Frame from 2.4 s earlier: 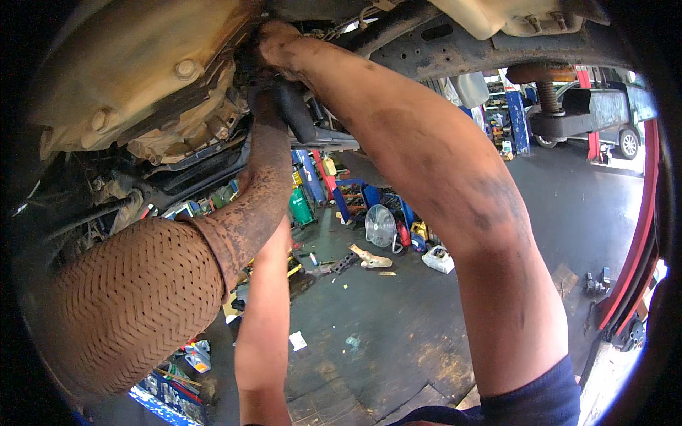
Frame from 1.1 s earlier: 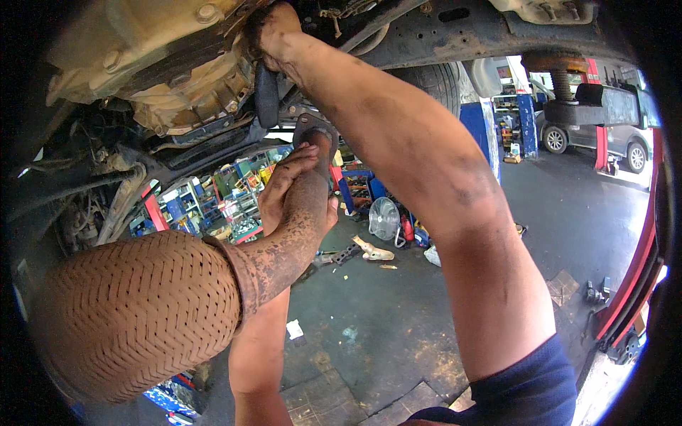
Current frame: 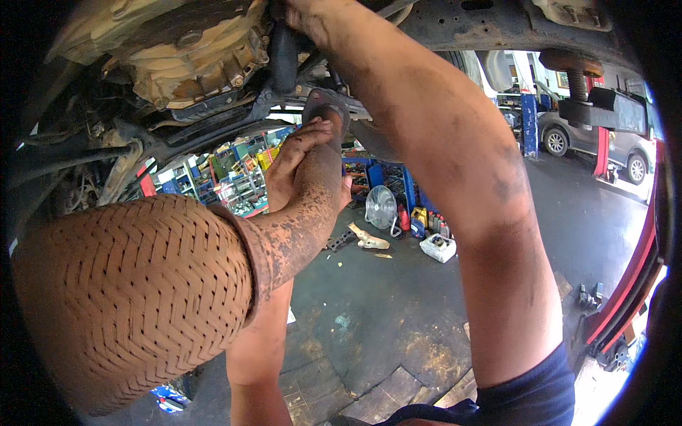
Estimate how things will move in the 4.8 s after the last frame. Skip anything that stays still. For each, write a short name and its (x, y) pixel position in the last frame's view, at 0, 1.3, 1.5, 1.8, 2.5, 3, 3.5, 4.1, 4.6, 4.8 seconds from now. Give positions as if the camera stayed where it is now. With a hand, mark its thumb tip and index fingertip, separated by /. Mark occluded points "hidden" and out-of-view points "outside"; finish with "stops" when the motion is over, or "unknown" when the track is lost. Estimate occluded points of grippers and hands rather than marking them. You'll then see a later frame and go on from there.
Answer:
rusty exhaust pipe with braided flex section: (275, 249) (289, 242) (282, 244) (288, 242) (314, 211) (281, 208) (253, 198) (267, 203) (273, 213) (294, 207)
ratchet wrench with black handle: (282, 43) (275, 41) (336, 42) (290, 48) (314, 39) (284, 41) (266, 33) (272, 36) (274, 36) (280, 35)
left hand: (346, 175)/(331, 134) (343, 172)/(331, 134) (345, 169)/(331, 128) (346, 169)/(332, 127) (334, 86)/(307, 72) (325, 74)/(298, 61) (283, 54)/(250, 53) (293, 52)/(272, 59) (290, 56)/(268, 60) (294, 52)/(272, 55)
right hand: (277, 26)/(279, 27) (315, 33)/(309, 36) (315, 29)/(309, 32) (315, 31)/(308, 34) (300, 31)/(293, 31) (266, 22)/(267, 19) (355, 64)/(354, 53) outside outside outside

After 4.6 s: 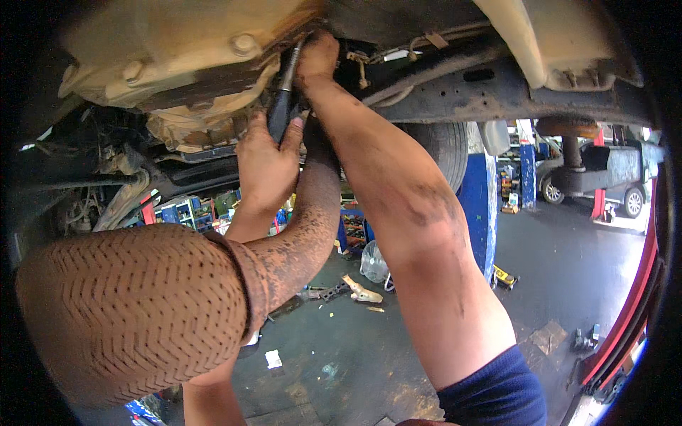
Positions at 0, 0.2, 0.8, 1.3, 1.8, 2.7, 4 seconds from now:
rusty exhaust pipe with braided flex section: (269, 273) (289, 270) (305, 262) (310, 262) (312, 261) (320, 255) (324, 249)
ratchet wrench with black handle: (283, 96) (289, 96) (290, 91) (289, 88) (295, 90) (299, 88) (306, 85)
left hand: (296, 122)/(276, 123) (300, 120)/(280, 119) (297, 111)/(282, 113) (296, 108)/(279, 105) (300, 106)/(282, 107) (303, 104)/(283, 102) (307, 96)/(288, 101)
right hand: (301, 33)/(298, 35) (300, 35)/(298, 34) (310, 36)/(305, 40) (318, 32)/(310, 37) (306, 34)/(306, 35) (321, 32)/(308, 31) (320, 38)/(314, 43)

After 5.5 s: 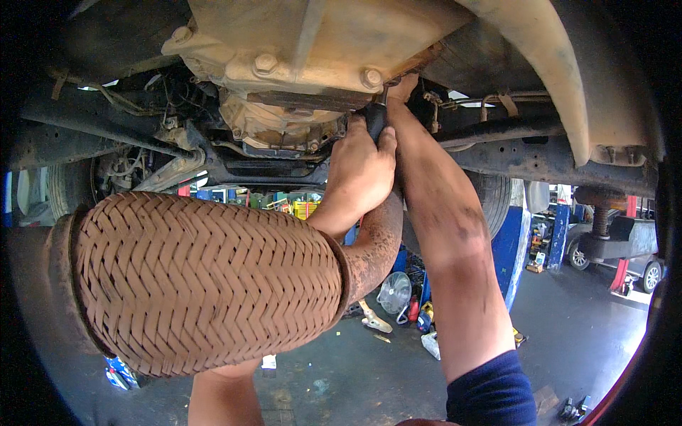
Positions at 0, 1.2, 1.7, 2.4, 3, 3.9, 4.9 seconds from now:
rusty exhaust pipe with braided flex section: (358, 268) (349, 268) (328, 265) (315, 296) (330, 298) (367, 282) (378, 271)
ratchet wrench with black handle: (376, 113) (368, 114) (371, 130) (355, 140) (369, 141) (392, 143) (359, 127)
left hand: (386, 130)/(363, 129) (378, 140)/(358, 133) (390, 149)/(372, 126) (381, 234)/(394, 232) (380, 239)/(399, 238) (387, 225)/(402, 221) (390, 224)/(404, 218)
right hand: (396, 64)/(392, 59) (383, 65)/(378, 63) (372, 102)/(372, 86) (353, 93)/(355, 93) (384, 107)/(389, 104) (392, 140)/(388, 142) (373, 89)/(378, 86)

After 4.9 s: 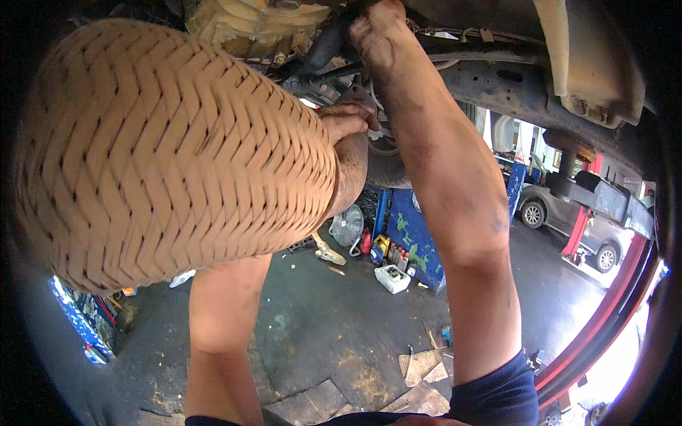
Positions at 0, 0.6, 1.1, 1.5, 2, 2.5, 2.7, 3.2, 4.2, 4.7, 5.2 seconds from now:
rusty exhaust pipe with braided flex section: (345, 179) (315, 191) (308, 193) (312, 195) (298, 194) (238, 201) (229, 192) (210, 225) (194, 211) (195, 217) (205, 212)
ratchet wrench with black handle: (328, 45) (330, 47) (326, 44) (324, 42) (338, 59) (339, 31) (369, 24) (338, 19) (333, 5) (332, 9) hidden
left hand: (360, 131)/(374, 127) (358, 129)/(376, 125) (356, 129)/(375, 124) (357, 131)/(375, 128) (360, 126)/(374, 119) (341, 128)/(350, 119) (354, 120)/(365, 119) (315, 135)/(331, 123) (307, 135)/(326, 123) (306, 133)/(331, 125) (316, 139)/(351, 137)
right hand: (349, 11)/(354, 9) (345, 4)/outside (353, 17)/(355, 9) (339, 10)/(333, 8) (338, 21)/(339, 23) (317, 66)/(328, 55) (355, 47)/(372, 44) (286, 39)/(300, 42) (307, 32)/(313, 25) (312, 31)/(325, 26) (343, 53)/(344, 47)

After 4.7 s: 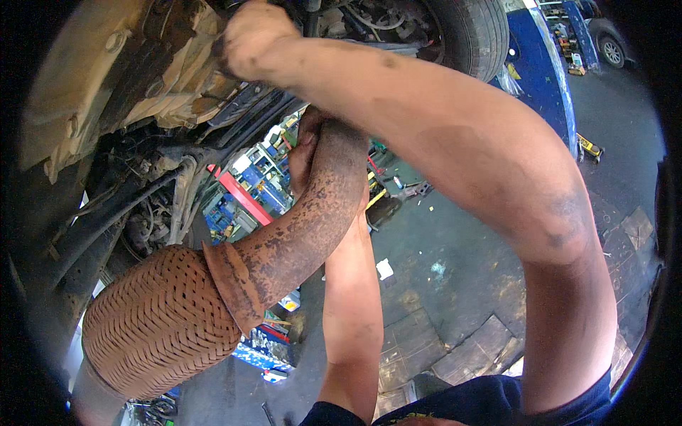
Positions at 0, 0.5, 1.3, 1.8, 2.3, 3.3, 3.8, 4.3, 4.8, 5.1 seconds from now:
ratchet wrench with black handle: (231, 11) hidden hidden (212, 19) (239, 13) (216, 15) (214, 16) (231, 9) (245, 6) (213, 20)
left hand: (296, 135)/(318, 105) (302, 138)/(340, 104) (301, 135)/(338, 102) (287, 139)/(313, 110) (296, 137)/(329, 102) (291, 125)/(312, 91) (294, 130)/(318, 99) (297, 131)/(324, 95) (295, 120)/(331, 88) (287, 134)/(311, 102)
right hand: (237, 40)/(248, 23) (281, 28)/(278, 22) (257, 39)/(258, 34) (197, 51)/(204, 51) (249, 49)/(244, 44) (215, 51)/(222, 50) (201, 35)/(210, 39) (250, 54)/(243, 48) (264, 34)/(253, 27) (197, 65)/(201, 59)

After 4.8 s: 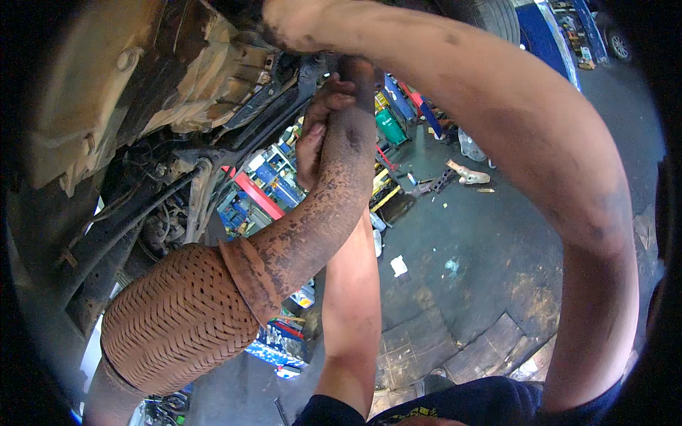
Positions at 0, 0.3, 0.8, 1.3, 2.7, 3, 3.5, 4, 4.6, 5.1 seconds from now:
rusty exhaust pipe with braided flex section: (262, 268) (266, 272) (268, 269) (268, 264) (266, 260) (271, 251) (307, 231) (291, 246) (327, 234) (339, 224)
ratchet wrench with black handle: (256, 11) (224, 26) (246, 13) (264, 6) hidden hidden hidden hidden (326, 12) (326, 28)
left hand: (313, 128)/(347, 96) (305, 141)/(328, 109) (307, 132)/(341, 102) (317, 130)/(348, 96) (308, 126)/(343, 91) (310, 122)/(341, 93) (319, 116)/(337, 89) (319, 120)/(341, 91) (329, 122)/(343, 85) (333, 113)/(354, 87)
right hand: (276, 39)/(265, 32) (210, 72)/(214, 65) (271, 60)/(263, 51) (295, 40)/(287, 27) (279, 23)/(276, 8) outside outside (255, 13)/(252, 3) outside (235, 16)/(239, 11)

